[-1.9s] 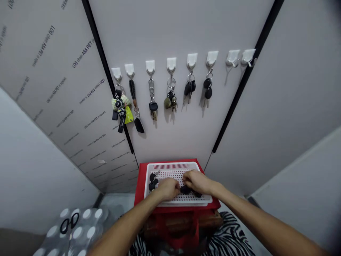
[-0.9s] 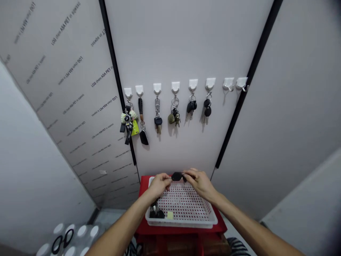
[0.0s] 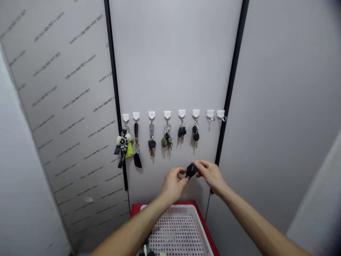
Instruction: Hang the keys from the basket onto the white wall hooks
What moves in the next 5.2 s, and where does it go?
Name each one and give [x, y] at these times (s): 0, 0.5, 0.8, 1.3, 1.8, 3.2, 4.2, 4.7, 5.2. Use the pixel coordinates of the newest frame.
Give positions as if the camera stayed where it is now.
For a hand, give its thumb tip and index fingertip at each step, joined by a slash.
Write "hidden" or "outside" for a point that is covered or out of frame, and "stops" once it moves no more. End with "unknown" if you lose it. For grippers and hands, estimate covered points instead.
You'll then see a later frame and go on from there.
large black car key: [191, 171] [211, 123] [207, 133] stops
bunch of long black-headed keys: hidden hidden hidden [144, 230] [151, 228] [171, 208] [207, 151] [220, 131] [220, 131]
left hand: [186, 180]/[188, 172] [211, 137]/[210, 127] [205, 159]/[206, 149] [143, 215]/[148, 209] [144, 220]/[150, 218] [167, 202]/[169, 201] [217, 150]/[218, 142] [170, 238]/[173, 228] [165, 234]/[168, 230]
right hand: [194, 162]/[192, 168] [215, 117]/[216, 120] [213, 131]/[212, 131] [154, 227]/[148, 220] [162, 228]/[159, 224] [176, 203]/[175, 207] unknown

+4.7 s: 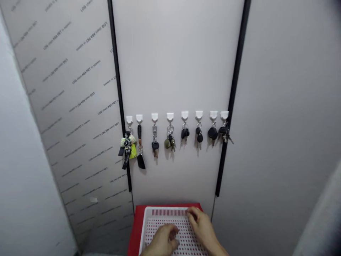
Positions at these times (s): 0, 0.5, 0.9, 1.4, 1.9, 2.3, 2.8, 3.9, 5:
lanyard keychain with lime tag and shuttlecock charms: [128, 147] [128, 147] [128, 147] [128, 147] [127, 141] [130, 143] [129, 130] [136, 146] [140, 178]
black key fob with braided leather strap: [140, 149] [140, 149] [140, 149] [140, 149] [140, 149] [140, 149] [140, 149] [146, 140] [148, 176]
black-headed keys on silver clip: [155, 142] [155, 142] [155, 142] [155, 142] [155, 142] [150, 140] [148, 134] [145, 119] [152, 156]
left hand: [174, 240]/[178, 231] [169, 237]/[172, 232] [162, 239]/[168, 226] [162, 156]/[146, 124] [137, 151]/[130, 137] [126, 143]/[122, 138] [121, 117]/[121, 114] [129, 128]/[130, 123] [142, 159]/[140, 154]
right hand: [190, 210]/[186, 213] [180, 230]/[178, 234] [185, 234]/[176, 226] [186, 159]/[196, 128] [166, 158]/[164, 149] [149, 138]/[150, 138] [140, 129]/[140, 128] [139, 117]/[140, 118] [146, 155]/[142, 152]

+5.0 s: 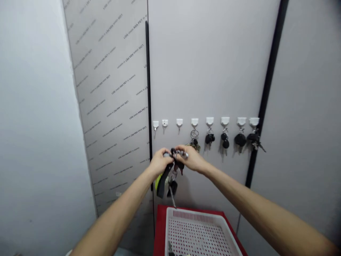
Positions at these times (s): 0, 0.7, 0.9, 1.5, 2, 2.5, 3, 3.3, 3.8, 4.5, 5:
lanyard keychain with lime tag and shuttlecock charms: [163, 179] [203, 236] stops
black key fob with braided leather strap: [173, 178] [216, 238] [216, 238] [216, 238] [216, 238] [216, 238] hidden hidden hidden hidden hidden
key bunch with olive-gold charm: [194, 143] [194, 143] [198, 144] [201, 145] [201, 133] [212, 176] hidden hidden hidden [187, 240] [187, 240]
small bunch of black keys: [210, 139] [210, 139] [212, 138] [209, 184] hidden hidden hidden hidden hidden hidden hidden
pair of round-headed black keys: [225, 141] [225, 141] [225, 141] [225, 141] [228, 138] [221, 181] hidden hidden hidden hidden hidden
large black car key: [240, 140] [240, 140] [240, 140] [240, 140] [240, 140] [240, 140] [242, 141] [243, 134] [251, 119] [203, 227] hidden
bunch of long black-headed keys: [254, 139] [254, 139] [254, 139] [254, 139] [254, 139] [254, 139] [255, 139] [256, 139] [258, 133] [219, 228] hidden
left hand: [173, 161]/[171, 156] [192, 153]/[186, 145] [198, 146]/[195, 144] [197, 135]/[196, 137] [198, 121]/[197, 122] [204, 164]/[205, 169] [251, 148]/[241, 141] [252, 135]/[249, 136] [261, 129]/[258, 131] [201, 224]/[202, 221] [189, 160]/[192, 176]
right hand: [176, 158]/[171, 154] [211, 146]/[213, 139] [212, 139]/[214, 134] [211, 187]/[205, 186] [229, 137]/[228, 139] [217, 173]/[216, 178] [260, 141]/[262, 136] [272, 132]/[267, 130] [267, 138]/[266, 136] [220, 216]/[218, 217] [211, 160]/[212, 179]

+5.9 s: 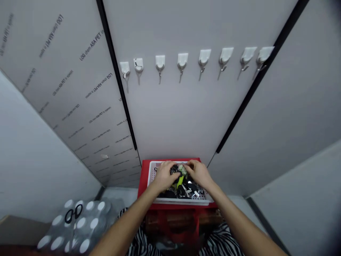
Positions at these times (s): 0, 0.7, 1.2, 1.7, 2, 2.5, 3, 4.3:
lanyard keychain with lime tag and shuttlecock charms: [181, 176] [183, 172] [189, 163] [187, 161] [177, 168] [173, 167] [171, 164] [151, 139]
left hand: [179, 172]/[178, 166] [169, 180]/[173, 173] [171, 176]/[174, 169] [175, 165]/[177, 169] [168, 160]/[176, 165] [170, 161]/[178, 165] [166, 157]/[165, 155] [135, 92]/[134, 91]
right hand: [183, 164]/[185, 167] [191, 161]/[191, 159] [198, 151]/[198, 149] [197, 150]/[196, 147] [187, 164]/[182, 159] [178, 167]/[176, 163] [176, 168]/[174, 163] [144, 114]/[145, 116]

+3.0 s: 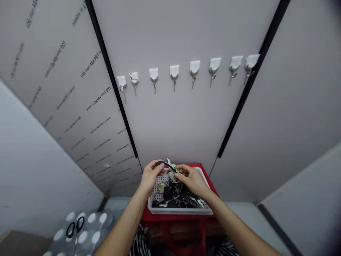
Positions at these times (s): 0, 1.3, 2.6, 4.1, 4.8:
lanyard keychain with lime tag and shuttlecock charms: [171, 171] [145, 147] [135, 131] [131, 134] [131, 134]
left hand: [164, 165]/[164, 162] [130, 105]/[129, 103] [121, 92]/[126, 91] [165, 188]/[167, 185] [167, 185]/[169, 180]
right hand: [175, 175]/[174, 170] [139, 124]/[141, 126] [126, 112]/[130, 114] [191, 181]/[189, 179] [190, 178]/[188, 178]

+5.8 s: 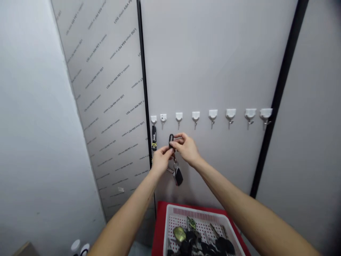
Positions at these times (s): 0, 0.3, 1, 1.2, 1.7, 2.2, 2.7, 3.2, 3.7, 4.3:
black key fob with braided leather strap: [175, 161] [160, 135] [163, 147] [165, 148] [170, 153] stops
key bunch with olive-gold charm: [181, 233] [181, 233] [181, 233] [181, 233] [181, 233] [181, 233] [192, 224] [195, 223] [190, 218] [190, 212]
left hand: [174, 150]/[176, 150] [164, 125]/[165, 127] [165, 136]/[167, 139] [165, 140]/[167, 139] [181, 212]/[183, 206] [181, 234]/[186, 230] [183, 233]/[187, 222] [195, 223]/[194, 216] [190, 206]/[187, 208] [189, 199]/[184, 199]
right hand: [171, 143]/[173, 138] [162, 119]/[164, 117] [163, 130]/[165, 128] [165, 132]/[166, 130] [199, 211]/[197, 208] [206, 242]/[204, 236] [205, 245]/[202, 237] [196, 232]/[191, 222] [193, 222]/[189, 222] [192, 216]/[191, 207]

